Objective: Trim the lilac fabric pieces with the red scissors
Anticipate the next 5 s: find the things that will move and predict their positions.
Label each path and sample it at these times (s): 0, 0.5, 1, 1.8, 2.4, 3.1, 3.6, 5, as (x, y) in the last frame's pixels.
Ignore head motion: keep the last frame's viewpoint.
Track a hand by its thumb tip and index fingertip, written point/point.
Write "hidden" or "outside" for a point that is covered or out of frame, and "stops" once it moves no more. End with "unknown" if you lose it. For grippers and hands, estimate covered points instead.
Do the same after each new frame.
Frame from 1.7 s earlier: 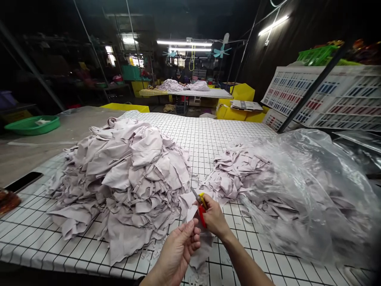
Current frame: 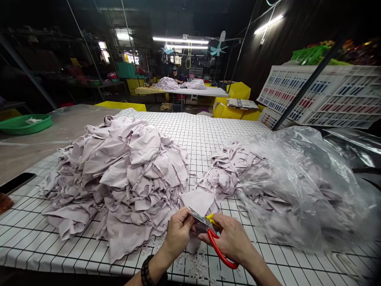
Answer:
red and yellow scissors: (212, 229) (225, 224) (221, 202) (201, 264) (242, 229) (262, 225) (253, 239) (247, 240)
lilac fabric piece: (197, 209) (197, 211) (165, 174) (165, 157) (165, 157) hidden hidden hidden
lilac fabric piece: hidden hidden (209, 198) (218, 191) (216, 192) (227, 193) (228, 197) (225, 197)
left hand: (197, 214)/(198, 226) (197, 217)/(194, 214) (172, 155)/(166, 161) (221, 216)/(222, 221) (211, 210)/(208, 203) (240, 214)/(245, 227) (238, 212)/(237, 225) (234, 216)/(233, 227)
right hand: (205, 233)/(216, 233) (216, 227)/(225, 229) (219, 201)/(221, 198) (205, 277)/(206, 266) (229, 223)/(236, 226) (248, 218)/(251, 220) (243, 239)/(255, 240) (238, 237)/(252, 248)

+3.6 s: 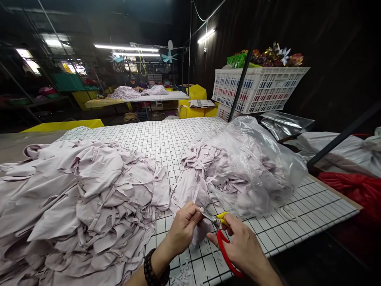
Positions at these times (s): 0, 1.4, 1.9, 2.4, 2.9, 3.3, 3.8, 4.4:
red and yellow scissors: (220, 230) (216, 233) (217, 230) (192, 183) (201, 222) (208, 233) (200, 221) (178, 218)
lilac fabric piece: (192, 199) (191, 199) (190, 200) (171, 224) (170, 222) (171, 224) (166, 218) (160, 218)
left hand: (201, 211)/(204, 224) (200, 215)/(202, 226) (195, 213)/(198, 224) (146, 205)/(143, 217) (177, 182)/(177, 181) (195, 234)/(205, 245) (178, 232)/(184, 235) (159, 229)/(168, 233)
right hand: (212, 234)/(221, 230) (208, 234)/(221, 239) (208, 230)/(222, 237) (191, 189)/(193, 186) (199, 227)/(205, 232) (205, 239)/(208, 241) (194, 228)/(195, 225) (170, 227)/(174, 222)

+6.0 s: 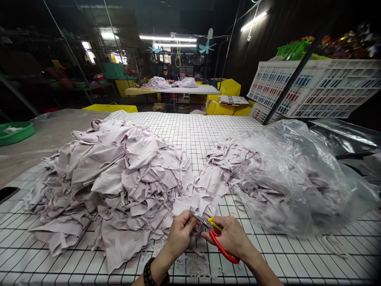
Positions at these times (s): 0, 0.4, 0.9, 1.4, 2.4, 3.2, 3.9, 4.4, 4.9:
red and yellow scissors: (213, 230) (211, 231) (210, 232) (230, 223) (252, 188) (235, 244) (250, 234) (244, 229) (241, 229)
lilac fabric piece: (193, 207) (194, 205) (194, 205) (199, 206) (141, 140) hidden hidden hidden hidden
lilac fabric piece: hidden hidden hidden (213, 178) (216, 188) (212, 187) (218, 192) (216, 189) (214, 189)
left hand: (197, 217)/(198, 225) (197, 219)/(199, 229) (196, 219)/(197, 229) (197, 225)/(194, 210) (212, 210)/(212, 206) (234, 207)/(236, 215) (233, 200)/(235, 210) (230, 205)/(230, 214) (227, 208)/(228, 217)
right hand: (206, 234)/(219, 235) (202, 239)/(216, 235) (205, 235)/(218, 237) (220, 222)/(231, 227) (240, 189)/(241, 189) (224, 239)/(228, 243) (235, 226)/(239, 231) (237, 230)/(246, 229) (233, 227)/(245, 233)

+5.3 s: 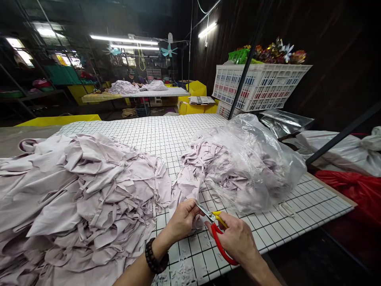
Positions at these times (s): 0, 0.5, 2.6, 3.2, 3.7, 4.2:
red and yellow scissors: (215, 224) (208, 178) (184, 214) (191, 225) (191, 230) (191, 231)
lilac fabric piece: (187, 191) (186, 200) (160, 214) stops
left hand: (200, 206)/(202, 216) (173, 206)/(172, 219) (166, 219)/(174, 222) (171, 220)/(176, 230) (172, 223)/(176, 232) (172, 223)/(177, 232)
right hand: (210, 224)/(220, 229) (207, 183)/(204, 178) (174, 217)/(180, 214) (184, 241)/(194, 226) (183, 241)/(196, 230) (184, 242)/(196, 232)

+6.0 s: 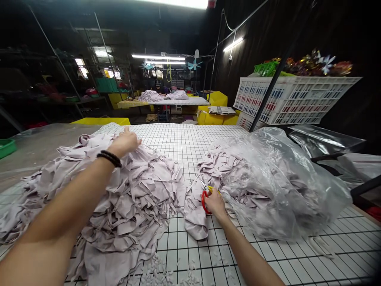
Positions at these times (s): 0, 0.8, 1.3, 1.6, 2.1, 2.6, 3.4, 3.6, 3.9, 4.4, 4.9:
red and yellow scissors: (206, 196) (240, 241) (233, 226) (236, 214) (232, 201) (236, 209) (226, 243) (220, 244) (218, 244) (219, 245) (203, 194)
lilac fabric piece: (126, 155) (123, 162) (123, 162) (123, 162) (123, 162) hidden hidden hidden hidden hidden hidden
lilac fabric piece: (196, 213) (209, 230) (209, 231) (209, 225) (208, 220) (208, 219) (205, 225) (203, 222) (202, 221) (203, 222) (203, 237)
left hand: (147, 135)/(139, 137) (192, 226)/(194, 223) (198, 258)/(201, 222) (192, 219)/(190, 226) (194, 221)/(194, 225) (201, 223)/(205, 233) (203, 224)/(206, 234) (202, 226)/(205, 234) (201, 227)/(202, 238) (203, 228)/(204, 238) (187, 229)/(184, 244)
right hand: (205, 195)/(208, 193) (228, 243)/(236, 244) (223, 231)/(229, 231) (221, 216)/(226, 214) (220, 200)/(224, 199) (230, 210)/(232, 209) (219, 250)/(230, 244) (215, 249)/(223, 243) (213, 247)/(223, 245) (211, 245)/(226, 252) (203, 198)/(202, 195)

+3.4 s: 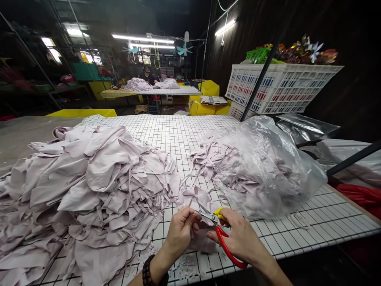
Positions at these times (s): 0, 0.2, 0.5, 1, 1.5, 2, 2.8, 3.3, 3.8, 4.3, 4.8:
red and yellow scissors: (219, 227) (213, 229) (211, 228) (213, 230) (196, 183) (215, 180) (222, 230) (190, 211) (188, 212) (193, 224) (194, 227)
lilac fabric piece: (199, 213) (197, 210) (196, 209) (197, 210) (197, 223) (169, 199) (177, 207) (169, 210) (169, 207) (172, 207) (173, 207)
left hand: (197, 212)/(200, 221) (196, 214)/(199, 221) (195, 215)/(196, 225) (197, 215)/(198, 225) (181, 218)/(178, 233) (162, 160)/(160, 159) (199, 211)/(203, 211) (185, 224)/(190, 230) (170, 216)/(176, 219) (177, 218)/(180, 222) (177, 220)/(179, 227)
right hand: (212, 234)/(223, 227) (208, 234)/(216, 228) (207, 232)/(216, 230) (205, 230)/(219, 235) (196, 187)/(196, 185) (209, 186)/(213, 184) (211, 237)/(216, 238) (184, 215)/(185, 211) (179, 217)/(185, 216) (186, 236)/(195, 224) (189, 233)/(200, 228)

